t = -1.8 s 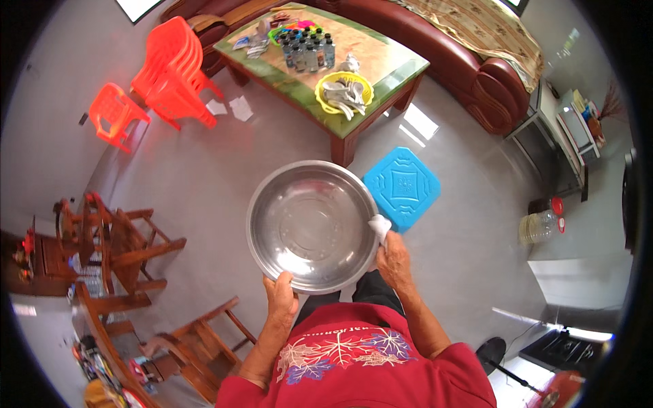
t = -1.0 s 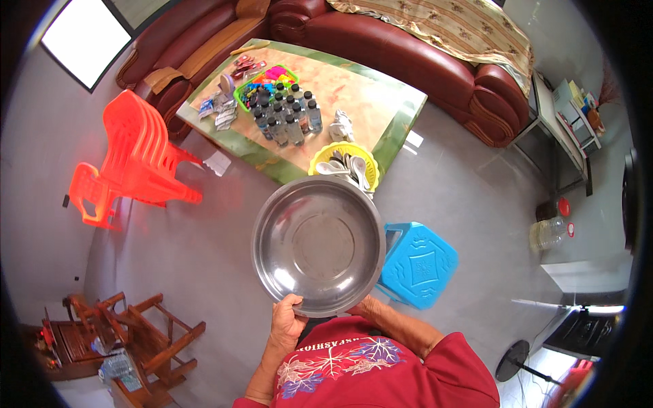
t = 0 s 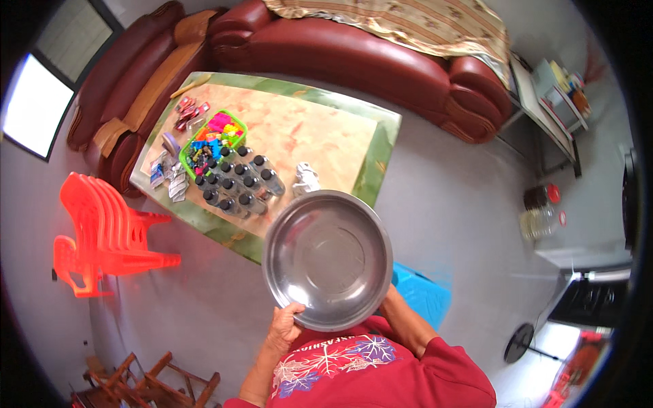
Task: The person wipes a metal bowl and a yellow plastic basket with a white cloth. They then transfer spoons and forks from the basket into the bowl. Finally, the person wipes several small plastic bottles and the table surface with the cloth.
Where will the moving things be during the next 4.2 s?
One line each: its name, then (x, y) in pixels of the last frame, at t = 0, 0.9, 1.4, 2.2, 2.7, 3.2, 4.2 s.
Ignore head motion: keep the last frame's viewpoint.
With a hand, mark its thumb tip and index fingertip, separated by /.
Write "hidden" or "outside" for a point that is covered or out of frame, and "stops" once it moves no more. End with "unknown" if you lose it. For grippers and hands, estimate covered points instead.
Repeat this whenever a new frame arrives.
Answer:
stainless steel bowl: (328, 259) (289, 254) (321, 262) (339, 272) (333, 271) (342, 275) (333, 280)
white cloth: (304, 287) (311, 175) (316, 240) (325, 260) (320, 295) (300, 257) (325, 293)
left hand: (302, 307)/(299, 297) (303, 298)/(291, 292) (329, 304)/(319, 299) (335, 314)/(322, 309) (328, 316)/(318, 308) (344, 318)/(327, 312) (337, 321)/(319, 319)
right hand: (358, 251)/(351, 242) (321, 184)/(315, 173) (337, 257)/(327, 248) (339, 256)/(327, 247) (332, 300)/(319, 286) (316, 249)/(301, 238) (333, 290)/(319, 288)

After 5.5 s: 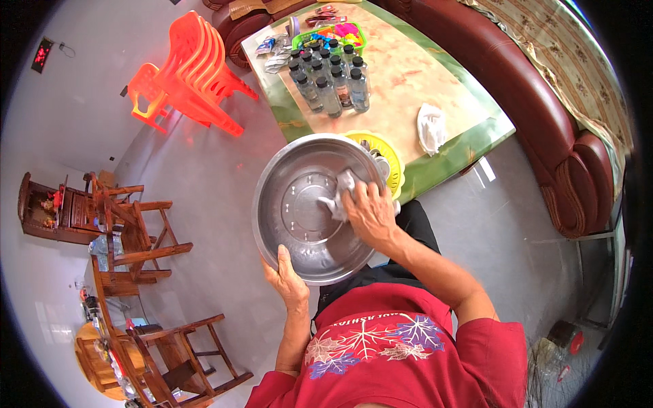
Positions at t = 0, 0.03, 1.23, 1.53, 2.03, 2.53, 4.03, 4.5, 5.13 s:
stainless steel bowl: (320, 208) (320, 208) (288, 200) (319, 208) (320, 209) (312, 208) (257, 171) (321, 212) (275, 253)
white cloth: (343, 196) (343, 206) (343, 179) (333, 148) (308, 158) (384, 173) (242, 243) (337, 133) (248, 154)
left hand: (279, 248)/(269, 236) (279, 247)/(269, 235) (273, 256)/(250, 239) (283, 258)/(265, 236) (276, 252)/(256, 227) (261, 248)/(245, 224) (274, 248)/(272, 234) (318, 307)/(307, 284) (263, 315)/(235, 272)
right hand: (353, 209)/(349, 195) (353, 220)/(348, 207) (358, 194)/(349, 168) (346, 158)/(334, 133) (327, 155)/(317, 126) (380, 182)/(386, 157) (273, 235)/(252, 215) (312, 114)/(307, 109) (276, 203)/(260, 185)

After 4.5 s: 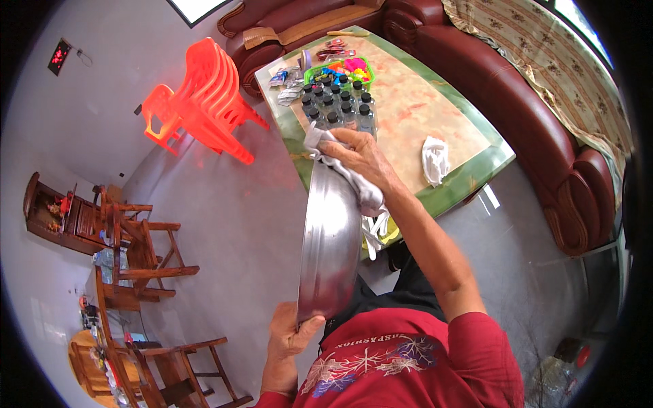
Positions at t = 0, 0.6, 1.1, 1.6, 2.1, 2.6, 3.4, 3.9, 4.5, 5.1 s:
stainless steel bowl: (331, 240) (287, 277) (277, 244) (263, 243) (303, 259) (297, 247) (278, 219) (281, 246) (286, 242) (291, 228)
white cloth: (345, 168) (272, 185) (369, 182) (410, 176) (319, 102) (309, 243) (299, 244) (323, 228) (320, 250) (350, 251)
left hand: (327, 325)/(316, 305) (275, 332)/(248, 293) (226, 321)/(226, 290) (232, 297)/(226, 273) (281, 273)/(283, 262) (262, 289)/(270, 263) (267, 286)/(263, 269) (238, 291)/(244, 268) (265, 299)/(258, 272) (296, 282)/(291, 264)
right hand: (323, 151)/(318, 146) (295, 228)/(282, 213) (373, 153)/(358, 144) (421, 157)/(413, 137) (408, 83)/(336, 43) (317, 195)/(311, 154) (305, 243)/(297, 217) (314, 196)/(320, 161) (320, 226)/(315, 186) (358, 231)/(354, 221)

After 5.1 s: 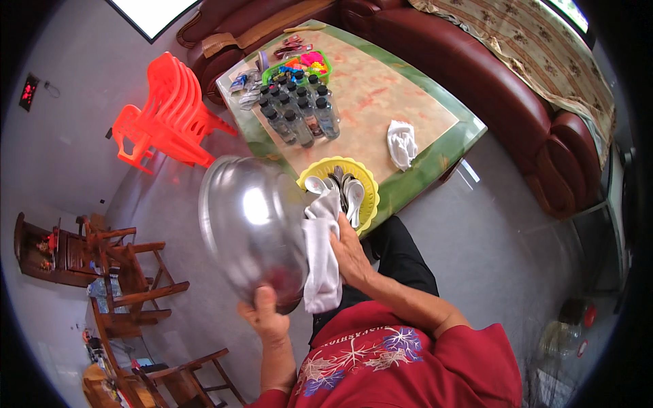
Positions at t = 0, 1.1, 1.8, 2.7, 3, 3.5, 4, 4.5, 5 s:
stainless steel bowl: (255, 233) (426, 188) (415, 164) (397, 149) stops
white cloth: (321, 248) (454, 262) (435, 213) (416, 217) (406, 222) (420, 242) (423, 247) stops
stack of white soup spoons: hidden (318, 186) (318, 186) (315, 192) (316, 193) (383, 156) (408, 152) stops
left hand: (264, 287)/(258, 269) (427, 250)/(436, 216) (329, 239)/(318, 227) (328, 202)/(311, 198) (325, 206)/(317, 199) (385, 179)/(380, 168) (410, 171)/(405, 162) (415, 173)/(405, 156) (357, 223)/(345, 206)
right hand: (325, 227)/(322, 217) (466, 225)/(468, 216) (445, 189)/(447, 189) (421, 196)/(421, 196) (412, 198)/(411, 198) (424, 225)/(423, 223) (426, 233)/(427, 230) (430, 230)/(430, 228) (431, 235)/(431, 232)

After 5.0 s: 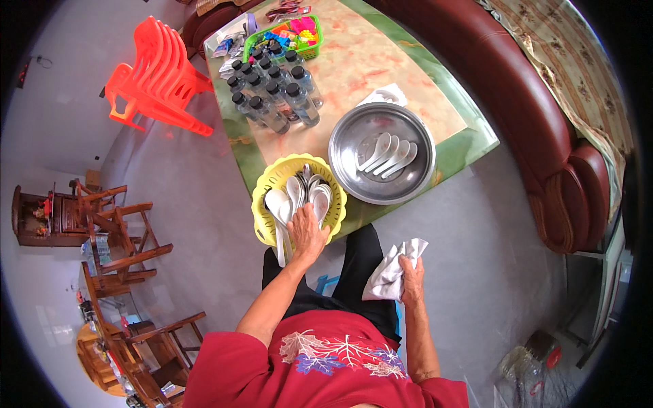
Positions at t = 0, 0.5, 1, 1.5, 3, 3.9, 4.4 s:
white cloth: (393, 271) (392, 274) (391, 276) (378, 277) (358, 276) stops
stack of white soup spoons: (320, 203) (320, 195) (320, 197) (313, 195) (373, 150) stops
left hand: (324, 228)/(312, 208) (316, 208)/(310, 190) (316, 213)/(308, 201) (315, 212)/(304, 202) (377, 174)/(358, 144) (302, 206)/(290, 205) (294, 206)/(288, 209)
right hand: (402, 257)/(404, 251) (403, 262)/(405, 256) (403, 262)/(405, 256) (385, 263)/(388, 255) (357, 275)/(368, 257) stops

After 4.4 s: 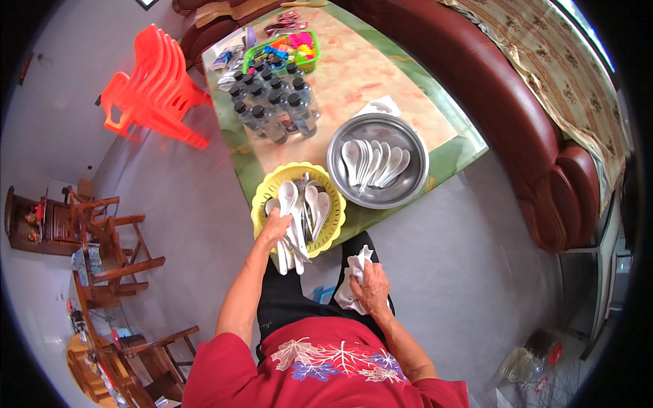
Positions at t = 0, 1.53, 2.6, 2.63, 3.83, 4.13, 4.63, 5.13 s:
white soup spoon: (272, 208) (355, 156) (355, 156) (355, 156) hidden hidden hidden hidden
few white soup spoons: (317, 206) (317, 206) (319, 198) (319, 198) (354, 160) (357, 162) (362, 166) (362, 166)
metal spoon: hidden hidden hidden hidden (321, 178) (320, 181) (329, 186) (339, 191)
left hand: (292, 214)/(286, 218) (334, 181)/(324, 182) (330, 221)/(322, 218) (330, 220)/(322, 218) (346, 181)/(339, 173) (355, 180)/(343, 169) (355, 172)/(337, 181) (305, 229)/(281, 216)

